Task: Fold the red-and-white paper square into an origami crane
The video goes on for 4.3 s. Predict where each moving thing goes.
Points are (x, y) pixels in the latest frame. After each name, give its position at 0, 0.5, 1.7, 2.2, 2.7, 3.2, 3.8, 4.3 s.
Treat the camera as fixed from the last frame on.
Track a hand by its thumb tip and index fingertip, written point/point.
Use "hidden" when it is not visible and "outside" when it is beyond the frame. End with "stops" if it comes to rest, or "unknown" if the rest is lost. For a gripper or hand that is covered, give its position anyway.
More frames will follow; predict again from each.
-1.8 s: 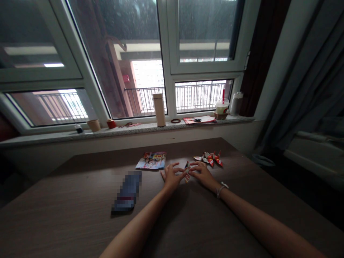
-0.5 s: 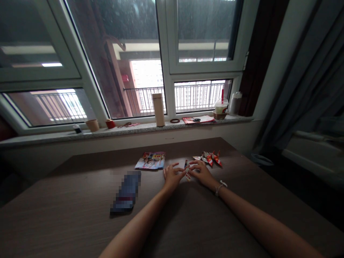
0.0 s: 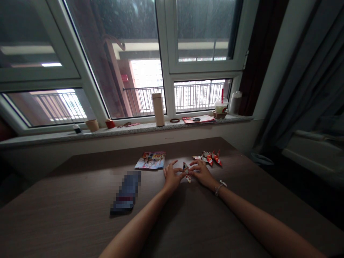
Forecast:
left hand: (185, 173)/(185, 172) (184, 173)/(184, 174) (180, 170)/(180, 167) (178, 170)/(177, 168) (183, 173)/(181, 172) stops
right hand: (187, 172)/(188, 173) (187, 172)/(188, 174) (191, 167)/(193, 167) (189, 174)/(189, 174) (188, 175)/(187, 176) (188, 173)/(188, 170) (187, 173)/(188, 169) (188, 173)/(188, 172)

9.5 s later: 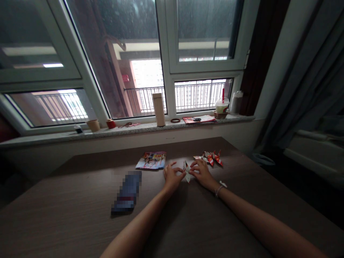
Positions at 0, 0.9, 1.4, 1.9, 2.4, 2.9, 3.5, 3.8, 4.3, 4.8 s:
right hand: (189, 171)/(189, 174) (189, 172)/(190, 174) (189, 174)/(189, 172) (190, 172)/(190, 169) (192, 165)/(191, 165) (190, 169)/(191, 167) (188, 168)/(187, 168) stops

